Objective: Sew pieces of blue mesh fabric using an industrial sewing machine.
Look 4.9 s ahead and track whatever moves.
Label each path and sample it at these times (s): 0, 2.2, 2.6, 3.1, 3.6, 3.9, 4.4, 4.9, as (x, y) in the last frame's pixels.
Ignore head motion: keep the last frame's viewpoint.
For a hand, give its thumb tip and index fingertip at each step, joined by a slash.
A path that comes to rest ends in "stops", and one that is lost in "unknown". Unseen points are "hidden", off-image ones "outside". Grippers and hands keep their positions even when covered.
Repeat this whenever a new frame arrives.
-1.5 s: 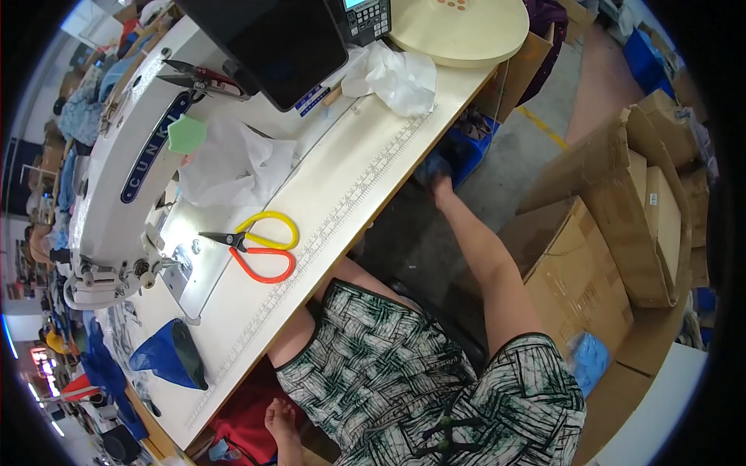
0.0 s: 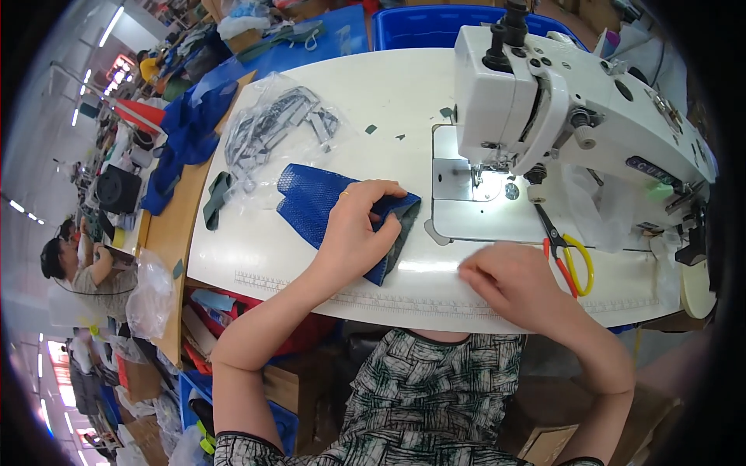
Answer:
blue mesh pouch with dark green fabric end: (346, 219) (380, 236) (391, 243) (388, 229) (395, 214) (395, 215) (391, 222) (393, 216)
left hand: (390, 220)/(398, 192) (452, 187)/(437, 182) (464, 185)/(457, 177) (449, 237)/(462, 209) (459, 218)/(466, 195) (451, 215)/(449, 208) (468, 235)/(468, 220) (459, 227)/(469, 209)
right hand: (466, 276)/(474, 273) (467, 253)/(465, 217) (477, 268)/(471, 244) (482, 267)/(480, 248) (487, 250)/(485, 235) (485, 251)/(479, 230) (485, 264)/(481, 244) (485, 261)/(480, 242)

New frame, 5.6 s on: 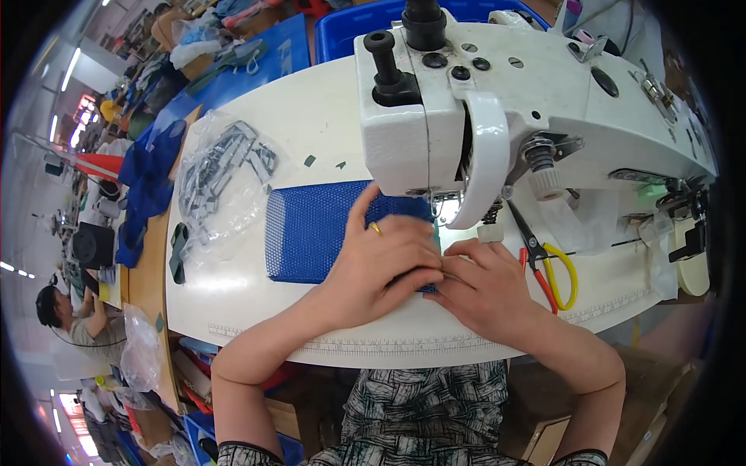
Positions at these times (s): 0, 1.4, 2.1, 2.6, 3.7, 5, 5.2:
blue mesh pouch with dark green fabric end: (352, 235) (354, 243) (350, 223) (349, 218) (355, 238) (356, 245) (356, 244)
left hand: (434, 278)/(431, 269) (425, 252)/(430, 238) (415, 251)/(419, 239) (408, 245)/(421, 238) (422, 265)/(417, 247) (427, 270)/(426, 258) (427, 273)/(424, 262)
right hand: (441, 295)/(436, 275) (451, 283)/(441, 269) (446, 279)/(438, 261) (439, 277)/(435, 259) (446, 288)/(435, 270) (449, 290)/(442, 274) (447, 293)/(438, 277)

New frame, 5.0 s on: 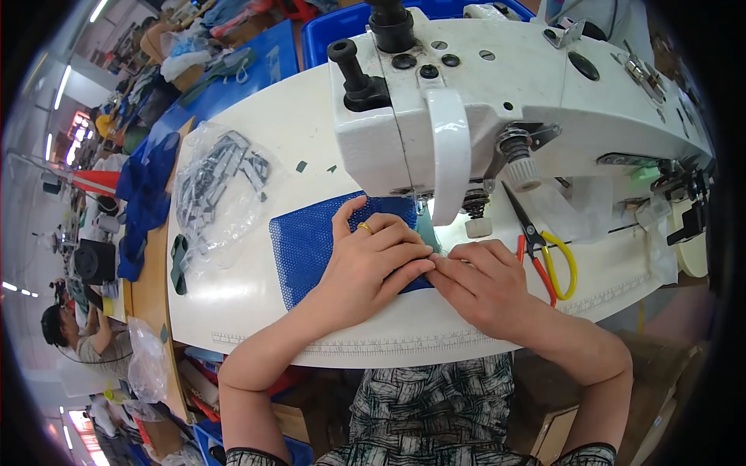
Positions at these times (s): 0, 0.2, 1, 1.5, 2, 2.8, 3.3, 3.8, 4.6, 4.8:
blue mesh pouch with dark green fabric end: (351, 247) (350, 246) (347, 216) (343, 199) (325, 216) (327, 267) (338, 274) (334, 289) (330, 263) (333, 274)
left hand: (423, 267)/(421, 256) (423, 271)/(419, 259) (414, 241)/(414, 224) (406, 225)/(407, 205) (383, 240)/(381, 232) (346, 321)/(356, 275) (301, 273)/(307, 287) (316, 260)/(318, 275) (354, 289)/(361, 273) (362, 284)/(359, 270)
right hand: (446, 286)/(437, 271) (444, 289)/(434, 273) (441, 274)/(430, 244) (442, 268)/(429, 230) (430, 284)/(417, 259) (396, 274)/(392, 263) (400, 264)/(393, 254) (388, 297)/(398, 277) (402, 279)/(399, 268) (402, 266)/(400, 255)

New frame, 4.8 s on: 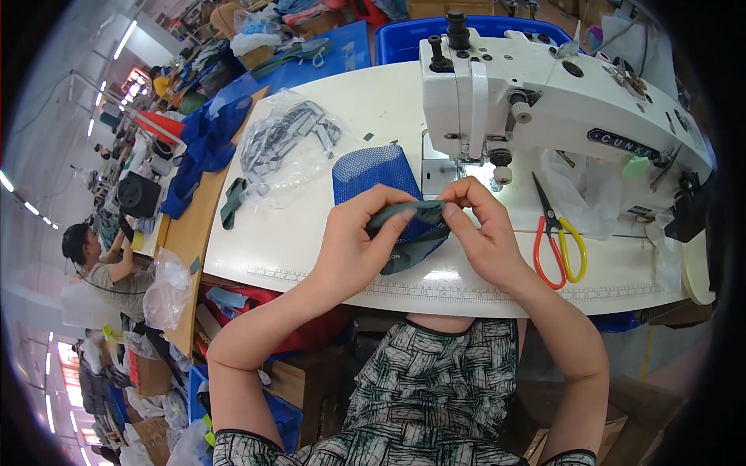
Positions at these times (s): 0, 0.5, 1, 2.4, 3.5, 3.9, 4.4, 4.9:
blue mesh pouch with dark green fabric end: (387, 210) (387, 211) (383, 217) (383, 218) (394, 234) (384, 261) (386, 251) (390, 201)
left hand: (410, 221)/(409, 209) (403, 201)/(397, 201) (402, 216)/(410, 206) (420, 223)/(423, 214) (410, 235)/(407, 220) (402, 272)/(429, 231) (415, 241)/(423, 222) (394, 229)/(391, 219)
right hand: (442, 216)/(443, 208) (430, 234)/(435, 224) (454, 222)/(447, 211) (443, 231)/(433, 213) (445, 226)/(444, 218) (452, 252)/(438, 240) (451, 252)/(443, 247) (431, 237)/(434, 224)

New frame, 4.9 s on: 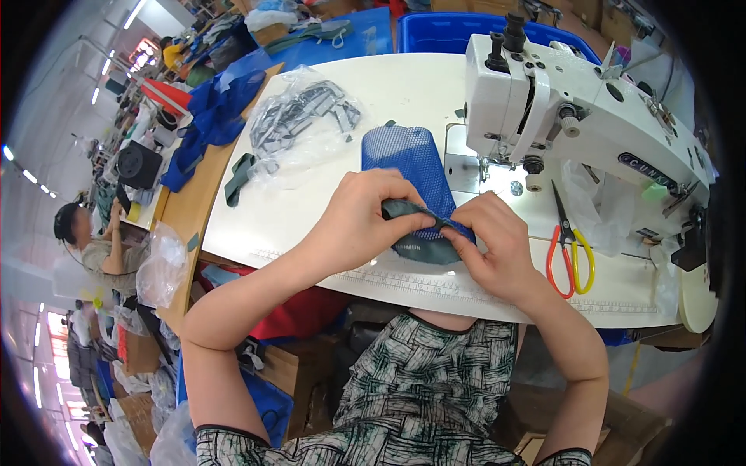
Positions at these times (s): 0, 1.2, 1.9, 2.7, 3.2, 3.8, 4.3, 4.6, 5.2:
blue mesh pouch with dark green fabric end: (413, 193) (421, 249) (423, 245) (420, 238) (413, 236) (412, 239) (416, 229) (428, 216) (429, 200)
left hand: (414, 223)/(411, 212) (468, 218)/(462, 200) (445, 230)/(432, 211) (455, 245)/(465, 240) (442, 227)/(462, 216) (443, 233)/(463, 215) (445, 219)/(468, 194) (466, 197)/(473, 174) (447, 219)/(466, 215)
right hand: (451, 235)/(455, 222) (480, 250)/(473, 225) (482, 255)/(473, 228) (486, 255)/(476, 226) (485, 257)/(476, 237) (496, 260)/(474, 224) (489, 251)/(477, 213) (504, 231)/(492, 209) (503, 234)/(505, 216)

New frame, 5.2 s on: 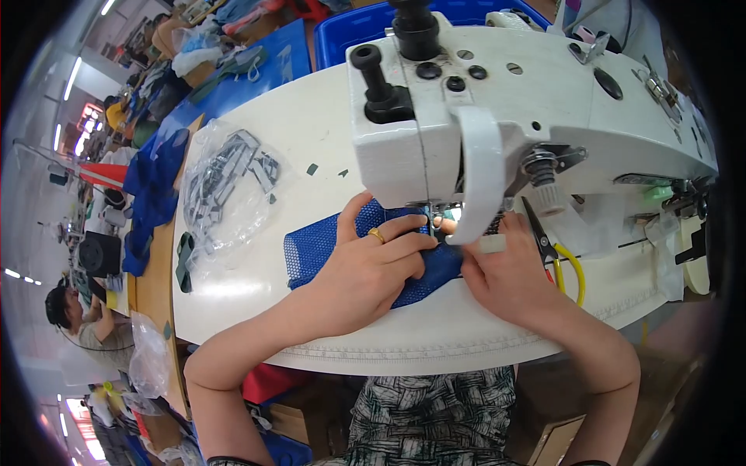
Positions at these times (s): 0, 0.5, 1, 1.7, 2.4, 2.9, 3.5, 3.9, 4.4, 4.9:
left hand: (397, 272)/(417, 263) (409, 262)/(429, 233) (411, 262)/(430, 237) (407, 252)/(427, 231) (411, 252)/(433, 231) (410, 254)/(436, 231) (435, 309)/(437, 305) (439, 238)/(419, 246) (443, 231)/(433, 242) (441, 242)/(431, 255)
right hand: (470, 264)/(468, 242) (478, 261)/(449, 230) (468, 260)/(458, 231) (469, 261)/(469, 238) (475, 257)/(464, 234) (473, 256)/(469, 238) (458, 294)/(448, 284) (455, 279)/(452, 275) (455, 278)/(454, 271) (469, 256)/(466, 242)

